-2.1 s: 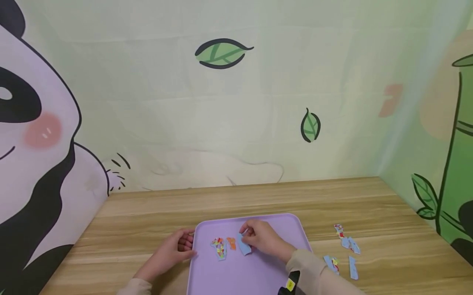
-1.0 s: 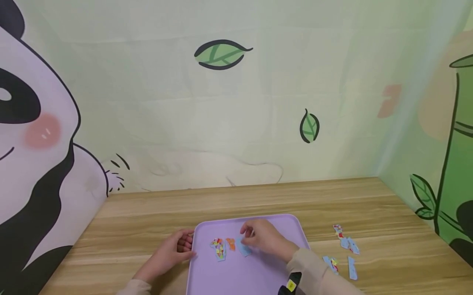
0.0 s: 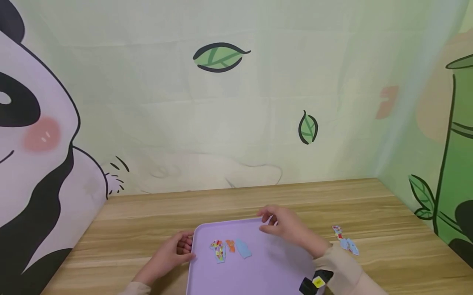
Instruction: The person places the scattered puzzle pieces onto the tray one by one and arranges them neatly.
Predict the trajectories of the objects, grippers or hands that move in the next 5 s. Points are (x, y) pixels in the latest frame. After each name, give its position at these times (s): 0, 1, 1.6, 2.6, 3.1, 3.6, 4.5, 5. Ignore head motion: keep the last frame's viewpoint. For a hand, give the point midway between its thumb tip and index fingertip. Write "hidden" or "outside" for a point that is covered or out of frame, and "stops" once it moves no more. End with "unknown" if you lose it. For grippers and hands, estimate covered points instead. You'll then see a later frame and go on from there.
blue puzzle piece with yellow and red patch: (330, 266) (330, 266) (330, 266) (330, 266) (330, 264) (330, 264) (329, 262) (326, 256)
right hand: (255, 217) (282, 218) (301, 231) (316, 249) (317, 256) (318, 258) (317, 256) (314, 250)

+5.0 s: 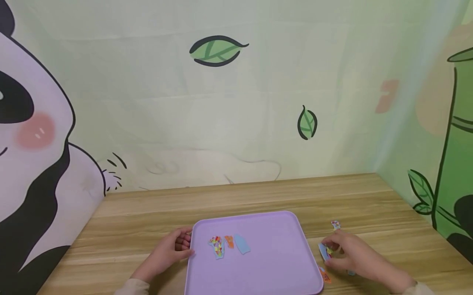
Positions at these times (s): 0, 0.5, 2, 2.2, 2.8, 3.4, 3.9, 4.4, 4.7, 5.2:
blue puzzle piece with yellow and red patch: (325, 252) (321, 246) (269, 237) (265, 237) (257, 241) stops
right hand: (313, 245) (308, 240) (263, 231) (259, 233) (252, 236) (251, 238) (252, 237) (256, 227) (263, 220) (278, 216)

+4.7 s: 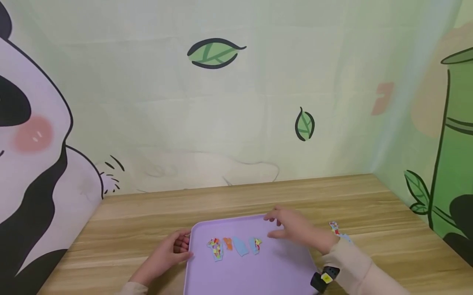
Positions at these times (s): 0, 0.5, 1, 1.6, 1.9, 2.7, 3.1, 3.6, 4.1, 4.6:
narrow plain blue puzzle piece: (348, 262) (348, 262) (348, 262) (348, 262) (348, 262) (348, 262) (348, 261) (347, 260) (340, 251) (327, 241)
right hand: (262, 221) (277, 217) (292, 218) (309, 229) (316, 238) (331, 254) (333, 255) (331, 255) (325, 245) (313, 236)

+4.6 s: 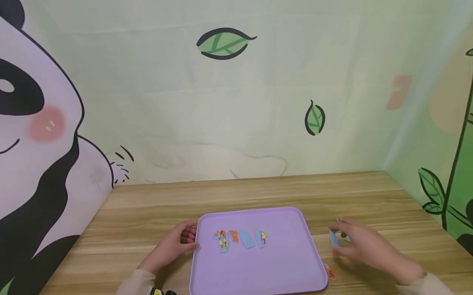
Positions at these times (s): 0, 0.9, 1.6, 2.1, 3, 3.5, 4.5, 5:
narrow plain blue puzzle piece: (334, 238) (311, 231) (290, 231) (280, 234) (272, 238) stops
right hand: (320, 233) (298, 225) (281, 225) (271, 227) (266, 232) (266, 232) (284, 216) (296, 212)

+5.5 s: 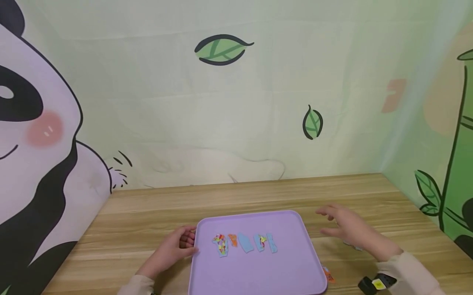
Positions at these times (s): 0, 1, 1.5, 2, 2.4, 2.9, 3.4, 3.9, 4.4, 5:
long blue puzzle piece with red and white pattern: (343, 231) (343, 231) (343, 231) (344, 231) (343, 232) (343, 231) (343, 231) (340, 228) (333, 227) (318, 229)
right hand: (308, 216) (327, 223) (330, 225) (330, 226) (330, 226) (328, 225) (327, 224) (325, 221) (318, 219) (304, 221)

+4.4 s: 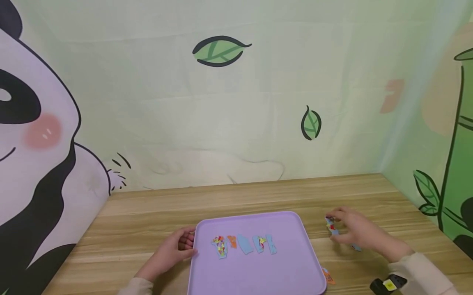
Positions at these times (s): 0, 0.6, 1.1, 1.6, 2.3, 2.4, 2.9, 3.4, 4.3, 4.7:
long blue puzzle piece with red and white pattern: (333, 228) (317, 230) (299, 236) (288, 239) (283, 243) stops
right hand: (317, 220) (304, 222) (288, 228) (278, 232) (275, 236) (274, 236) (274, 236) (281, 228) (306, 222) (317, 223)

